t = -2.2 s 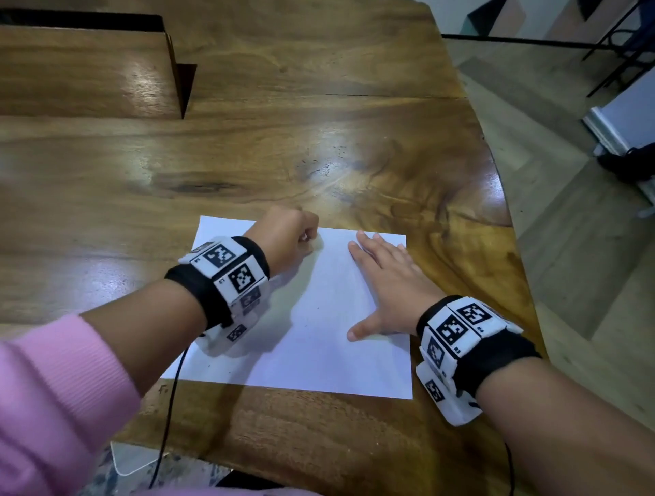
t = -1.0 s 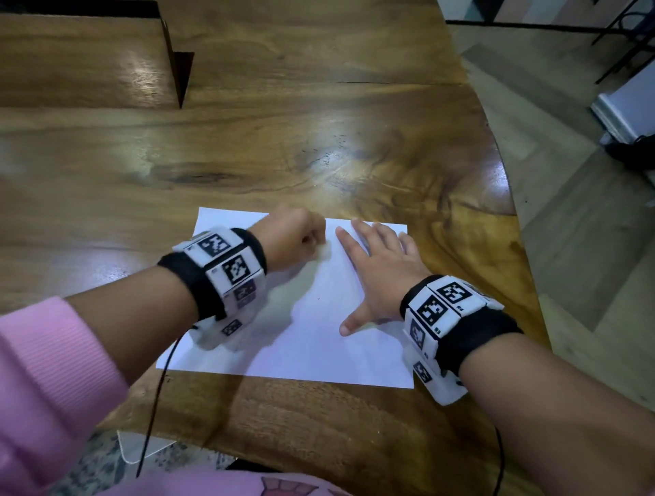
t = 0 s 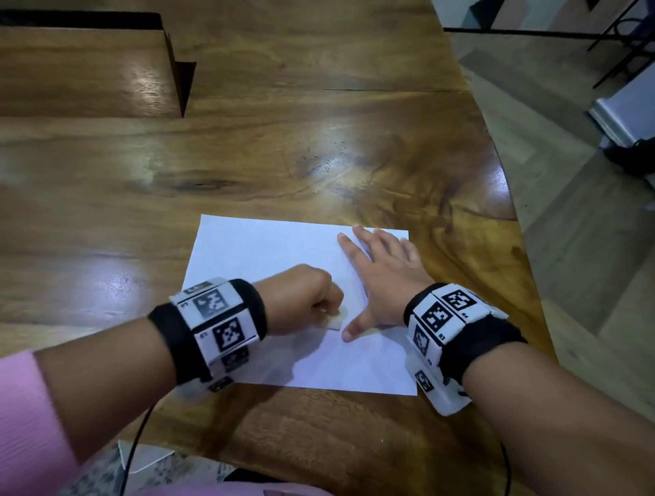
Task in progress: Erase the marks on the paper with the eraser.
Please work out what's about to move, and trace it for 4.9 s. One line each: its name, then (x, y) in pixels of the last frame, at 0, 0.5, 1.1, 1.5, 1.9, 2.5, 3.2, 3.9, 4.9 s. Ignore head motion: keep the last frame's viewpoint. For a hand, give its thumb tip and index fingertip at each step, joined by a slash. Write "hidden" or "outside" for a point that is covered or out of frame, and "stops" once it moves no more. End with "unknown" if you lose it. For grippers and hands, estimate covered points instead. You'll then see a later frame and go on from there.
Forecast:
small white eraser: (334, 321) (329, 298) (318, 271) (318, 339) (307, 347) (336, 280) (332, 291) (336, 244) (355, 258)
left hand: (331, 314)/(328, 314) (323, 288)/(327, 290) (314, 267)/(314, 267) (314, 334)/(305, 340) (305, 342)/(301, 345) (333, 274)/(336, 274) (325, 286)/(331, 289) (329, 244)/(334, 239) (352, 253)/(351, 252)
right hand: (340, 337)/(340, 231) (341, 337)/(341, 231) (341, 337)/(341, 231) (341, 337)/(341, 231) (341, 337)/(341, 231) (342, 338)/(341, 232) (341, 337)/(341, 230) (360, 333)/(371, 231) (358, 337)/(367, 231)

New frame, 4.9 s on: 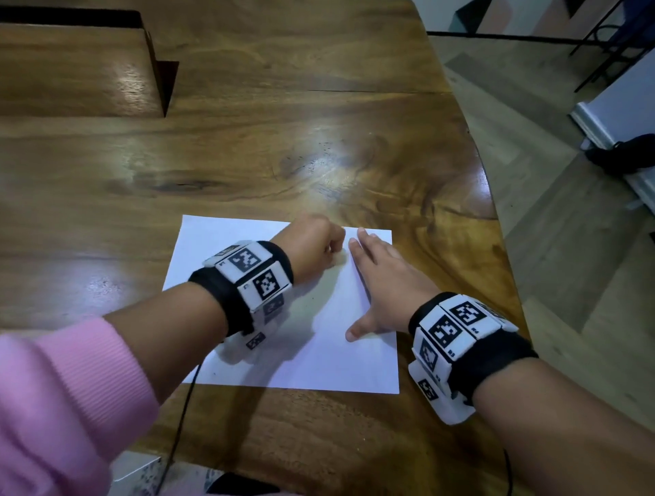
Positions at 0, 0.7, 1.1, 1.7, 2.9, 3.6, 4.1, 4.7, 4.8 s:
small white eraser: (338, 258) (323, 249) (337, 267) (336, 263) (325, 351) (320, 290) (324, 269) (330, 274) (331, 252)
left hand: (334, 253)/(334, 252) (321, 244)/(320, 239) (333, 261)/(334, 260) (333, 261)/(337, 258) (328, 345)/(324, 344) (318, 291)/(319, 285) (322, 269)/(324, 265) (325, 265)/(328, 263) (325, 251)/(330, 247)
right hand: (341, 336)/(349, 231) (340, 335)/(351, 231) (340, 336)/(351, 231) (344, 341)/(351, 232) (343, 342)/(352, 233) (340, 361)/(355, 249) stops

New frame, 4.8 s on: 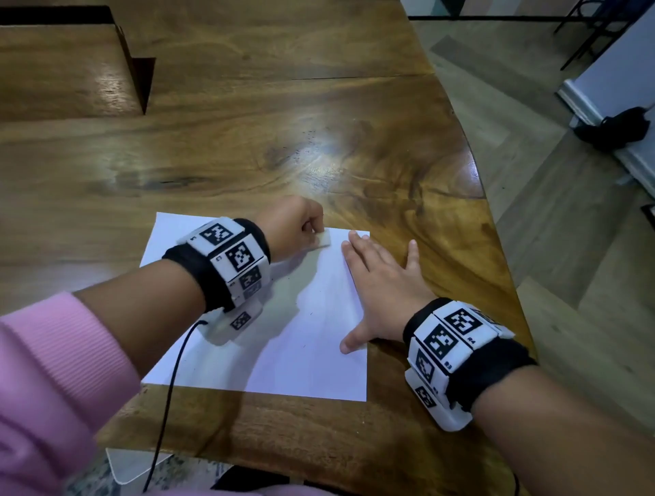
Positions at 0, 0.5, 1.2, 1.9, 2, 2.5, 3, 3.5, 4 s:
small white eraser: (320, 240) (328, 250) (325, 296) (328, 327) (328, 326) (320, 351) (311, 364) (331, 312) (322, 349)
left hand: (314, 240)/(319, 236) (325, 245)/(326, 242) (321, 286)/(324, 287) (321, 319)/(318, 321) (325, 315)/(322, 316) (315, 342)/(317, 346) (307, 360)/(306, 358) (326, 312)/(326, 315) (315, 342)/(317, 349)
right hand: (337, 350)/(345, 238) (338, 354)/(343, 238) (337, 354)/(344, 237) (333, 353)/(343, 234) (333, 353)/(342, 235) (330, 351)/(343, 237) (341, 362)/(347, 245) (341, 362)/(347, 245) (361, 321)/(343, 238)

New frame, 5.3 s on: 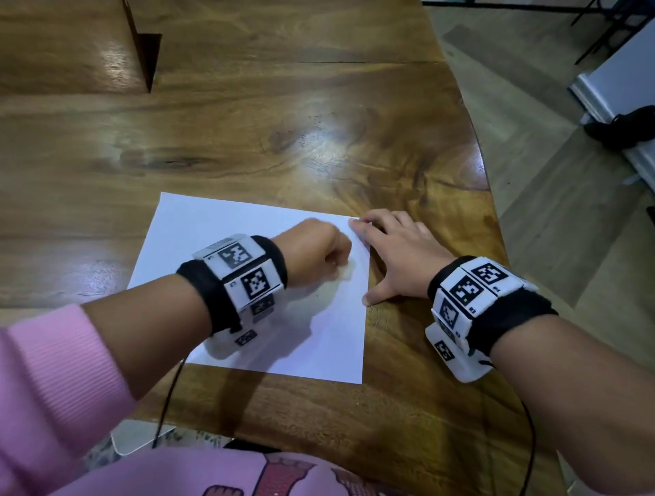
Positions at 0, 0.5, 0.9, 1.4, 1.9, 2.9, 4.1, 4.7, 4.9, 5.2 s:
small white eraser: (342, 272) (332, 283) (338, 233) (343, 248) (330, 293) (351, 258) (322, 302) (331, 345) (344, 300) (339, 329)
left hand: (336, 264)/(340, 264) (331, 278)/(334, 275) (339, 230)/(341, 225) (341, 250)/(344, 246) (329, 290)/(330, 284) (346, 254)/(347, 252) (311, 296)/(313, 302) (327, 333)/(322, 340) (340, 295)/(341, 299) (336, 318)/(337, 322)
right hand: (358, 301)/(347, 218) (358, 301)/(348, 216) (354, 323)/(356, 220) (356, 322)/(358, 220) (348, 322)/(359, 221) (349, 334)/(359, 221) (347, 337)/(349, 234) (343, 363)/(356, 249) stops

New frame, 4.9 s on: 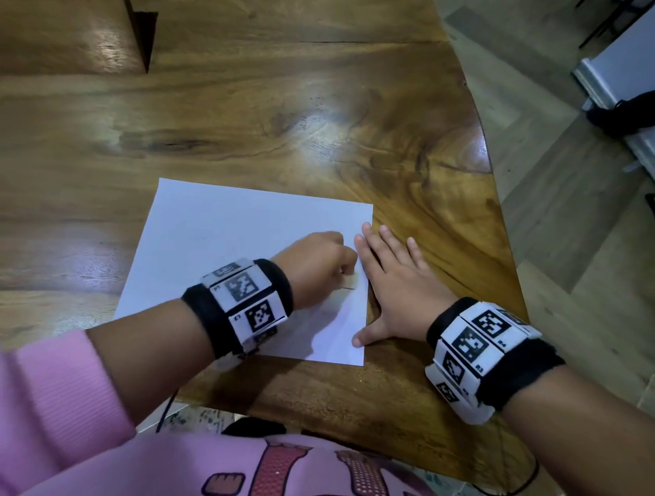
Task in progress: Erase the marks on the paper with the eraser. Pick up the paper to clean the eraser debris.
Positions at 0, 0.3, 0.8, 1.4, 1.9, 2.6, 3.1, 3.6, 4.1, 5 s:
small white eraser: (347, 281) (342, 310) (347, 276) (321, 333) (315, 331) (333, 276) (344, 230) (342, 316) (327, 321) (268, 168)
left hand: (343, 276)/(344, 280) (339, 299)/(340, 303) (343, 274)/(343, 277) (320, 329)/(317, 330) (316, 323)/(313, 323) (329, 269)/(329, 274) (340, 228)/(342, 221) (336, 302)/(335, 306) (322, 314)/(327, 318) (265, 162)/(271, 158)

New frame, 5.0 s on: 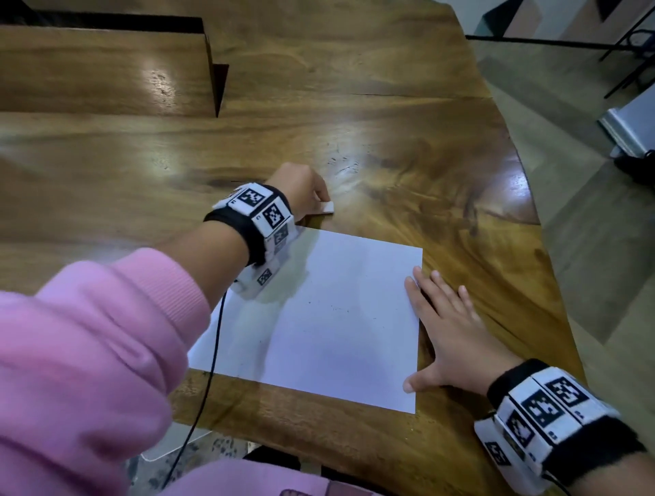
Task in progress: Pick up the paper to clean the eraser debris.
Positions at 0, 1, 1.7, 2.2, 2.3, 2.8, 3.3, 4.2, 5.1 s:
white sheet of paper: (312, 307) (311, 308) (309, 306) (306, 287) (299, 287) (101, 404) outside outside (139, 473)
small white waste bin: (169, 441) (169, 441) (169, 441) (169, 441) (169, 441) hidden hidden (178, 413) (185, 402)
left hand: (323, 203)/(327, 199) (257, 263)/(214, 240) (241, 257)/(225, 234) (221, 275)/(233, 268) (212, 279)/(227, 270) outside/(34, 412) outside outside outside
right hand: (395, 389)/(408, 272) (384, 288)/(411, 241) (407, 267)/(410, 263) (408, 254)/(421, 229) (405, 262)/(420, 240) (254, 301)/(235, 296) (85, 460)/(60, 437) (195, 397)/(179, 378) (171, 436)/(182, 414)

